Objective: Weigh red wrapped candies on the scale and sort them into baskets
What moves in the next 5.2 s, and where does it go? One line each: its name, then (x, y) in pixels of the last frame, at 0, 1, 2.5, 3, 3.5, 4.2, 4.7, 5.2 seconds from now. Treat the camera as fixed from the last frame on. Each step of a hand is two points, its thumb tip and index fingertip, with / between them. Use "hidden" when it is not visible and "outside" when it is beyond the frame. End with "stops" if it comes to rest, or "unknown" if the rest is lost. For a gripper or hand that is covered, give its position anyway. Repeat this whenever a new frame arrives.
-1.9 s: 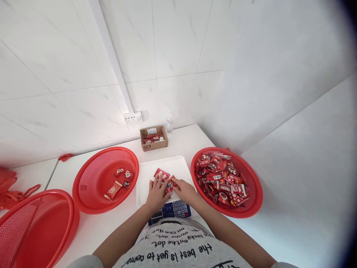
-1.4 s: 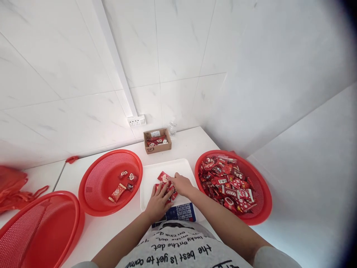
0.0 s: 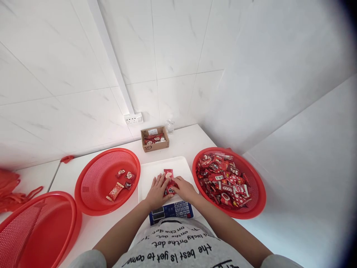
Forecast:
small red candy: hidden hidden (193, 178) hidden hidden (176, 185) stops
bunch of red wrapped candies: (170, 188) (171, 187) (171, 187) (171, 185) (167, 182) (157, 178) stops
left hand: (173, 195)/(170, 178) (167, 192)/(166, 179) (162, 198)/(161, 185) (179, 188)/(173, 174) (177, 183)/(176, 174) (181, 184)/(179, 176) (164, 184)/(159, 172) (86, 202)/(65, 206)
right hand: (173, 187)/(170, 179) (191, 175)/(188, 174) (191, 177)/(188, 171) (200, 180)/(198, 175) stops

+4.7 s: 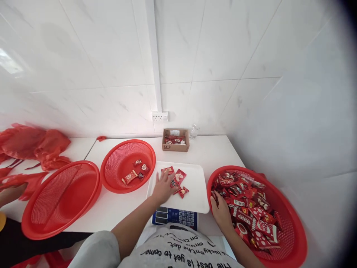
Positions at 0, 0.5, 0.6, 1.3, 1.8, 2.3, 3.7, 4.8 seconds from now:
red plastic basket: (128, 165) (129, 166) (129, 166) (122, 179) (65, 196) stops
red plastic basket: (61, 199) (61, 199) (61, 199) (61, 199) (61, 192) (94, 158) (127, 160) (127, 160)
bunch of red wrapped candies: (171, 179) (170, 180) (170, 180) (170, 180) (170, 180) (170, 180) (171, 177) (138, 168)
left hand: (174, 186)/(172, 173) (108, 176)/(94, 174) (109, 177)/(96, 174) (99, 177)/(97, 167) (99, 181)/(94, 170) (93, 179)/(104, 170) (180, 186)/(179, 174) (183, 193)/(183, 173)

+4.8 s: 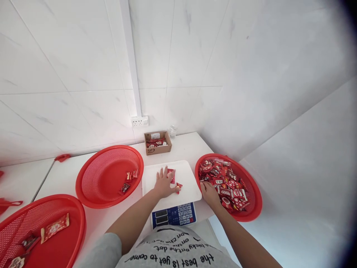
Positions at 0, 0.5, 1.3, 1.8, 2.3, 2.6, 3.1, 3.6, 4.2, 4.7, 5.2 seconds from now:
pinkish red candy packet: (171, 175) (171, 177) (161, 185) hidden hidden hidden hidden hidden hidden hidden hidden
red and gold candy: hidden hidden hidden hidden hidden hidden hidden (189, 182) (160, 181) stops
red COCO candy: hidden hidden hidden hidden hidden hidden hidden (197, 191) (183, 191) (183, 191) (173, 183)
left hand: (179, 189)/(174, 171) (177, 192)/(178, 183) (158, 183)/(163, 184) (133, 187)/(133, 183) (136, 182)/(137, 177) (153, 180)/(152, 175) (170, 184)/(170, 180) (189, 183)/(186, 179) (164, 182)/(159, 174) (180, 202)/(184, 192) (173, 196)/(173, 185)

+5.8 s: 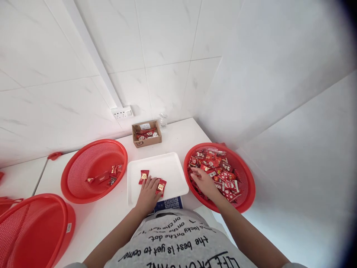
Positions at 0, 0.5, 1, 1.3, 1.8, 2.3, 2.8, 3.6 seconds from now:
long red wrapped candy: hidden hidden hidden hidden hidden (224, 169) (172, 174) (160, 171)
left hand: (160, 191)/(160, 180) (160, 190)/(158, 178) (159, 187)/(157, 175) (158, 189)/(156, 175) (157, 189)/(155, 176) (157, 191)/(155, 179) (154, 195)/(151, 181) (153, 183)/(149, 173)
right hand: (193, 174)/(190, 169) (215, 184)/(223, 171) (232, 167)/(232, 162) (219, 194)/(225, 173) (227, 175)/(235, 165) (224, 172)/(225, 164) (172, 177)/(170, 164) (164, 189)/(157, 183)

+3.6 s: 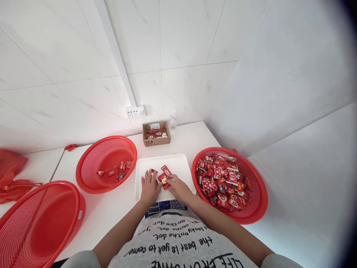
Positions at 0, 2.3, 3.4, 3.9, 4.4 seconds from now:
red plastic basket: (39, 226) (39, 226) (101, 157) (108, 155) (110, 156)
red plastic basket: (107, 164) (106, 174) (42, 223) stops
left hand: (160, 182)/(156, 172) (81, 183)/(64, 180) (91, 185)/(100, 176) (110, 179)/(119, 172) (159, 183)/(158, 169)
right hand: (171, 188)/(164, 182) (199, 186)/(197, 182) stops

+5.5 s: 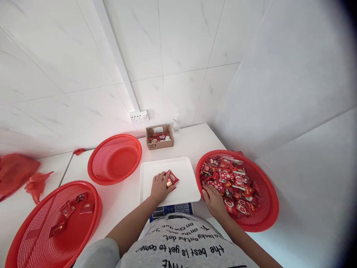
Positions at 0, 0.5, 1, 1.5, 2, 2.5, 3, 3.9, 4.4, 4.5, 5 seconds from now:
handful of red wrapped candies: (166, 180) (165, 180) (150, 177) (150, 184) (149, 186) (151, 186) (148, 185) (118, 172) stops
left hand: (174, 185)/(170, 172) (169, 181)/(166, 174) (154, 172)/(151, 173) (152, 174)/(150, 179) (150, 176)/(154, 175) (151, 177)/(155, 174) (150, 175)/(154, 176) (117, 168)/(118, 165) (116, 171)/(117, 165) (116, 170)/(117, 164) (112, 170)/(118, 166)

